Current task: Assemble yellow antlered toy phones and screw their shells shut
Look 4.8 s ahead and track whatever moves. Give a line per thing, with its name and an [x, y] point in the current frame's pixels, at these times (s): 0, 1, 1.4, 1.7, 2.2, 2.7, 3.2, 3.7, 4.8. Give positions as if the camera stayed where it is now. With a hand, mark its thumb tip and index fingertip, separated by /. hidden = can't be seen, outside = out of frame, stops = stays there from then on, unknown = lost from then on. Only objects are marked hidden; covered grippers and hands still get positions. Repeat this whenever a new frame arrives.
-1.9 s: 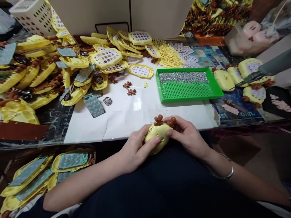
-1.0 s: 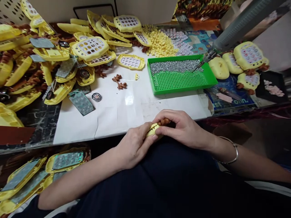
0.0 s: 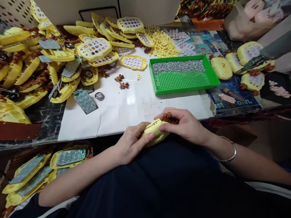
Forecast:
yellow toy phone with brown antlers: [156, 131] [151, 126] [153, 123] [155, 125] [156, 124] [159, 130] [157, 132] [157, 127] [153, 118]
left hand: [154, 133]/[156, 131] [146, 124]/[149, 119] [154, 129]/[154, 121] [158, 132]/[159, 122] [158, 131]/[157, 120] [156, 139]/[157, 128] [156, 138]/[157, 133] [154, 134]/[154, 126] [150, 124]/[153, 116]
right hand: [157, 126]/[156, 122] [156, 119]/[157, 120] [158, 121]/[159, 107] [154, 126]/[155, 121] [159, 119]/[160, 118] [161, 128]/[159, 123] [157, 131]/[155, 130] [158, 128]/[154, 121] [155, 120]/[151, 114]

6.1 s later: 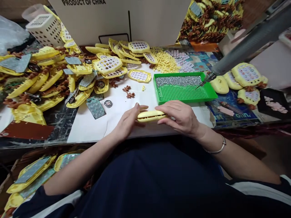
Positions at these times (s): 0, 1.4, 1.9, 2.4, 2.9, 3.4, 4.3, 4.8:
yellow toy phone with brown antlers: [151, 116] [146, 136] [146, 124] [145, 116] [147, 122] [149, 122] [146, 115] [148, 115]
left hand: [144, 105]/[150, 108] [152, 127]/[160, 130] [148, 123]/[152, 113] [146, 120]/[143, 110] [142, 128]/[145, 116] [145, 127]/[153, 117] [143, 115]/[146, 115] [145, 116]/[144, 119]
right hand: [155, 123]/[155, 109] [153, 140]/[144, 125] [149, 130]/[147, 105] [150, 124]/[146, 111] [148, 127]/[145, 117] [149, 126]/[146, 119] [147, 117]/[149, 115] [148, 118]/[150, 116]

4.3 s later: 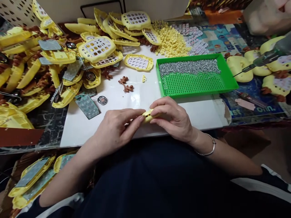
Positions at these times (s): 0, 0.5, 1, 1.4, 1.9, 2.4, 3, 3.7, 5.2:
yellow toy phone with brown antlers: [147, 116] [150, 116] [147, 115] [153, 123] [154, 127] [152, 124] [152, 117] [153, 114] [143, 108]
left hand: [143, 118]/[148, 116] [147, 119]/[146, 121] [144, 118]/[145, 118] [151, 130]/[152, 119] [150, 133]/[155, 121] [147, 129]/[153, 117] [148, 123]/[153, 112] [143, 123]/[147, 110] [132, 107]/[133, 102]
right hand: [150, 120]/[151, 116] [151, 120]/[153, 118] [148, 120]/[151, 115] [153, 131]/[150, 117] [154, 136]/[151, 122] [151, 134]/[149, 123] [151, 126]/[148, 113] [158, 120]/[153, 107] [161, 112]/[153, 106]

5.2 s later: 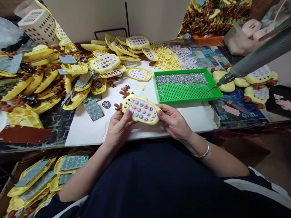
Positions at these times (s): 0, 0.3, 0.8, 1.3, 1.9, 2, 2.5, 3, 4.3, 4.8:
yellow toy phone with brown antlers: [141, 110] [139, 109] [145, 124] [148, 127] [144, 120] [144, 120] [145, 121] [147, 123] [133, 109] [129, 113]
left hand: [133, 108]/[133, 106] [142, 114]/[140, 106] [147, 129]/[148, 121] [146, 130]/[152, 124] [143, 123]/[146, 119] [141, 124]/[146, 119] [142, 125]/[148, 116] [141, 126]/[147, 126] [130, 121]/[124, 102] [130, 122]/[127, 105]
right hand: [156, 113]/[150, 109] [153, 115]/[149, 109] [149, 129]/[146, 119] [149, 133]/[149, 126] [144, 126]/[144, 117] [143, 125]/[143, 116] [144, 128]/[143, 116] [143, 122]/[148, 126] [109, 110]/[127, 122] [99, 109]/[123, 119]

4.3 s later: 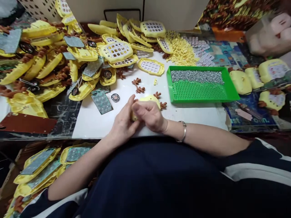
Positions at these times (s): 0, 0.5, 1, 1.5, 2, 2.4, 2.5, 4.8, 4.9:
yellow toy phone with brown antlers: [148, 106] [145, 111] [147, 109] [154, 115] [151, 114] [151, 109] [154, 108] [161, 121] [168, 119]
left hand: [141, 118]/[137, 97] [141, 119]/[139, 101] [144, 114]/[144, 106] [150, 122]/[152, 115] [147, 108]/[158, 110] [146, 104]/[155, 103] [151, 103]/[157, 99] [157, 129]/[164, 113] [166, 129]/[172, 114]

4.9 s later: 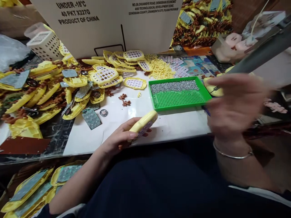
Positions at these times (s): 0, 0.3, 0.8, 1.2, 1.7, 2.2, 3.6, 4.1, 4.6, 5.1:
yellow toy phone with brown antlers: [142, 125] [149, 127] [152, 129] [150, 125] [152, 118] [147, 119] [146, 120] stops
grey electric screwdriver: [261, 54] [261, 54] [261, 54] [261, 54] [261, 54] [259, 52] [183, 45] [184, 41] [185, 45] [175, 56]
left hand: [138, 134]/[148, 121] [149, 135]/[154, 125] [151, 132]/[151, 131] [147, 129]/[146, 125] [136, 107]/[137, 109] [150, 121]/[142, 110] [150, 110]/[147, 109] [150, 108]/[146, 107] stops
right hand: [188, 113]/[186, 88] [153, 131]/[147, 119] [155, 131]/[148, 125] [151, 127]/[148, 119] [155, 128]/[155, 118] outside [154, 62]/[159, 61] [157, 63]/[156, 58] [167, 45]/[162, 48] [158, 68]/[161, 61]

